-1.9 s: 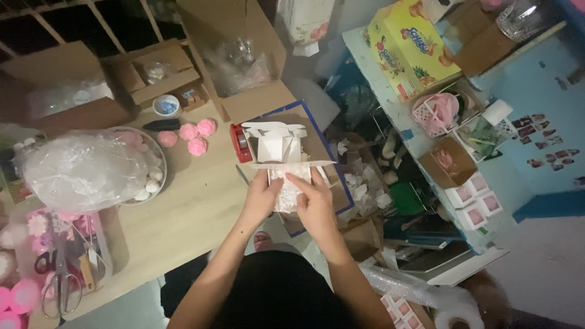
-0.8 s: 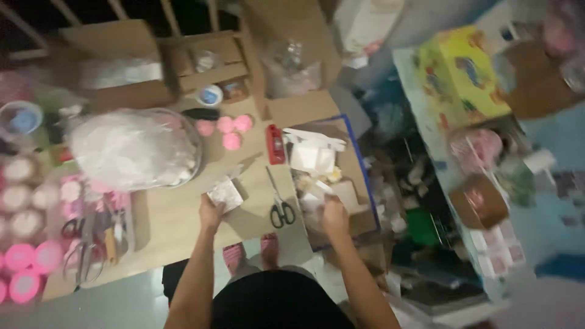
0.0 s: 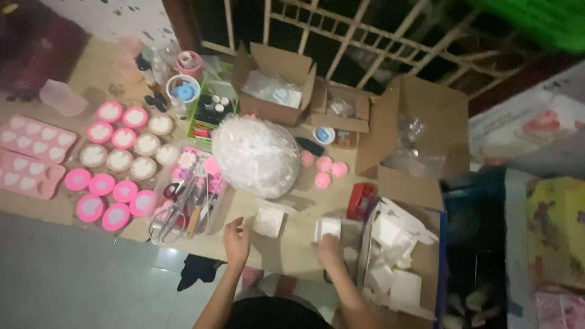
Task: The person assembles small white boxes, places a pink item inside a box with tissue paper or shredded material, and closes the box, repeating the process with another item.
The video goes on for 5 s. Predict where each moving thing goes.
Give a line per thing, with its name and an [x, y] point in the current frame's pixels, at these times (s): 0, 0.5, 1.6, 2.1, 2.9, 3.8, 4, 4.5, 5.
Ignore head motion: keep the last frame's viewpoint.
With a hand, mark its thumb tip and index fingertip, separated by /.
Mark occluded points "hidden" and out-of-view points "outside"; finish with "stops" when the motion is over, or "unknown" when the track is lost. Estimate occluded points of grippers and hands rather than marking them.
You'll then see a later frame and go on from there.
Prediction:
clear plastic bag of shredded paper: [255, 155] [249, 155] [248, 159] [246, 156] [246, 169] [285, 182] stops
wad of white shredded paper: hidden hidden [261, 144] [272, 147] [348, 181] [377, 254] [371, 261] [361, 273] [321, 264]
left hand: [246, 227]/[241, 218] [244, 174]/[231, 152] [258, 158]/[255, 155] [265, 163]/[261, 151] [272, 166]/[278, 147] [368, 236]/[383, 223] [366, 242]/[381, 236] [352, 237]/[372, 222] [307, 237]/[319, 231]
right hand: [310, 242]/[318, 247] [265, 158]/[268, 150] [253, 153]/[263, 134] [285, 110]/[279, 127] [419, 112]/[386, 161] [359, 286]/[381, 251] [390, 244]/[410, 215] [373, 284]/[386, 252] [323, 294]/[326, 273]

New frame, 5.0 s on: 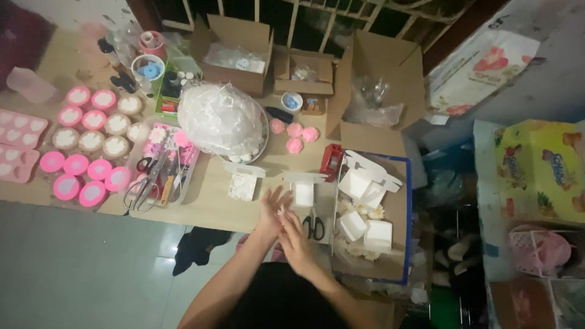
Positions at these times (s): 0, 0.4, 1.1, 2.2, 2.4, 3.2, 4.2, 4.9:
small white box with window lid: [303, 193] [298, 194] [298, 200] [317, 198] [316, 198] [306, 202] [309, 206] [276, 198]
wad of white shredded paper: [282, 212] [300, 194] hidden [316, 198] [315, 197] [306, 202] [309, 207] [276, 199]
left hand: [269, 191]/[282, 186] [258, 210]/[265, 205] [295, 206]/[294, 190] [306, 204]/[305, 184] [309, 200]/[306, 184] [302, 207]/[298, 187] [297, 209]/[292, 201] [275, 210]/[264, 195]
right hand: [281, 234]/[281, 215] [298, 198]/[305, 192] [303, 197]/[307, 191] [328, 207]/[326, 192] [327, 204]/[329, 192] [316, 215]/[316, 195] [320, 212]/[313, 195] [321, 231]/[323, 221]

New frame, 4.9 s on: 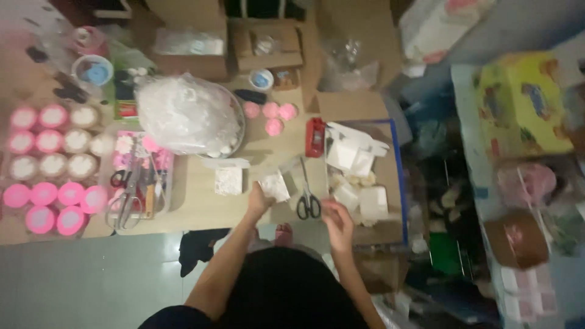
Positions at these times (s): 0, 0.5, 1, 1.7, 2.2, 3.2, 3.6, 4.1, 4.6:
clear plastic bag of shredded paper: [186, 115] [186, 115] [176, 117] [180, 117] [170, 119] [164, 119] stops
wad of white shredded paper: hidden hidden hidden [181, 83] [163, 58] [217, 129] [222, 148] [194, 163] [187, 184]
left hand: [274, 199]/[260, 186] [269, 210]/[261, 193] [176, 140]/[165, 125] [194, 120]/[196, 111] [158, 114]/[150, 100] [207, 126]/[208, 117] [167, 127]/[181, 142] [78, 166]/[92, 172] [82, 160]/[77, 167]
right hand: [325, 216]/[326, 206] [213, 133]/[210, 123] [199, 118]/[203, 115] [178, 59]/[180, 79] outside/[173, 14] [225, 132]/[223, 124] [244, 126]/[236, 121] [243, 116]/[247, 131] [186, 184]/[188, 185]

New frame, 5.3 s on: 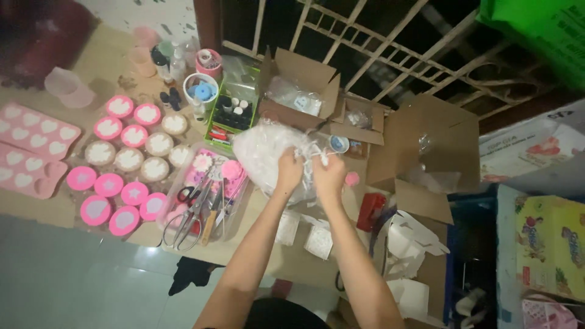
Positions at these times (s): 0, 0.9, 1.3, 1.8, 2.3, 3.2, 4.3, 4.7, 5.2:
small white box with window lid: [393, 283] [393, 283] [393, 283] hidden hidden [388, 273] [433, 264] [458, 279] [477, 284]
clear plastic bag of shredded paper: [272, 157] [291, 155] stops
wad of white shredded paper: [315, 160] [412, 240] [378, 230] [384, 252] [391, 275] hidden hidden [484, 288] [464, 279]
left hand: [299, 157]/[297, 148] [337, 180]/[344, 168] [376, 225]/[383, 220] [399, 230]/[411, 226] [382, 248]/[394, 247] [373, 259]/[364, 240] [411, 258]/[407, 243] [439, 258]/[437, 245] [455, 276]/[457, 257]
right hand: [316, 157]/[318, 160] [473, 201]/[443, 228] [392, 239]/[404, 227] [421, 247]/[429, 220] [409, 268]/[433, 240] [388, 277]/[387, 276] [430, 286]/[439, 276] [476, 288]/[484, 283] [476, 300]/[477, 286]

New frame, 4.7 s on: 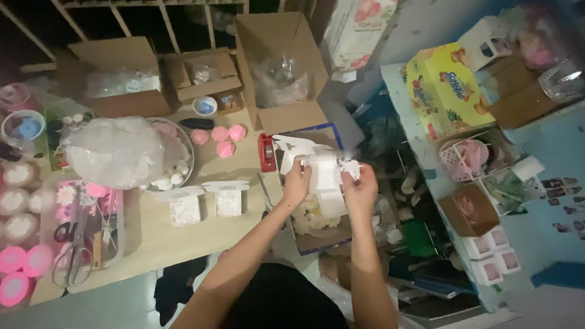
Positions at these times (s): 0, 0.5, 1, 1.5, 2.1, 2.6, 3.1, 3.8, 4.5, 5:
small white box with window lid: [323, 175] [317, 171] [316, 177] [306, 180] [305, 182] [300, 189] [260, 217] [180, 238] [181, 233] [181, 233]
clear plastic bag of shredded paper: [121, 152] [121, 152] [121, 152] [121, 152] [121, 152] [121, 152] [121, 152] [100, 158] [97, 162] [110, 161]
wad of white shredded paper: [350, 169] [317, 172] [313, 177] [306, 182] [305, 183] [299, 190] [261, 218] [181, 239] stops
left hand: [310, 166]/[307, 156] [307, 175]/[309, 157] [305, 179]/[304, 162] [295, 180]/[291, 159] [301, 181]/[298, 165] [290, 190]/[290, 169] [244, 218]/[240, 216] [154, 245]/[147, 244] [106, 156]/[89, 144] [128, 152]/[127, 147]
right hand: [344, 173]/[350, 165] [332, 184]/[330, 172] [314, 190]/[325, 179] [317, 196]/[316, 186] [308, 194]/[308, 178] [312, 191]/[304, 175] [276, 219]/[272, 205] [76, 176]/[76, 174] [92, 133]/[99, 133] [100, 142]/[128, 139]

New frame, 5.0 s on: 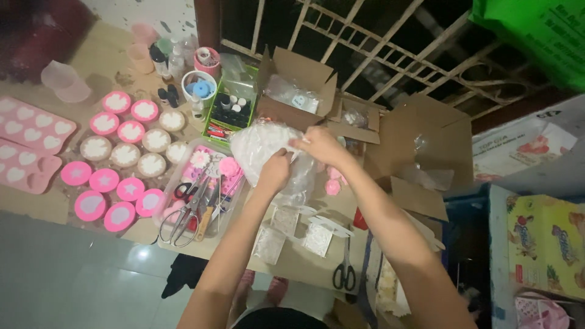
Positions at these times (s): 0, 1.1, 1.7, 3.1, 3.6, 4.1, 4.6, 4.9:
small white box with window lid: [428, 303] [428, 303] [428, 303] [422, 303] [432, 285] [420, 287] [414, 281] [421, 287]
clear plastic bag of shredded paper: [271, 159] [288, 158] stops
wad of white shredded paper: [294, 149] hidden hidden outside [463, 304] [450, 300] [441, 295] [449, 303]
left hand: [291, 162]/[291, 155] [396, 241]/[412, 234] [415, 254]/[434, 264] [447, 304]/[455, 300] [448, 291]/[456, 283] [431, 283]/[433, 269] [435, 285]/[437, 273] [432, 289]/[430, 280]
right hand: [290, 149]/[304, 154] [424, 251]/[450, 220] [413, 313]/[421, 292] outside [484, 315]/[493, 309] [468, 317]/[480, 308] [454, 311]/[460, 305] [467, 319]/[470, 302]

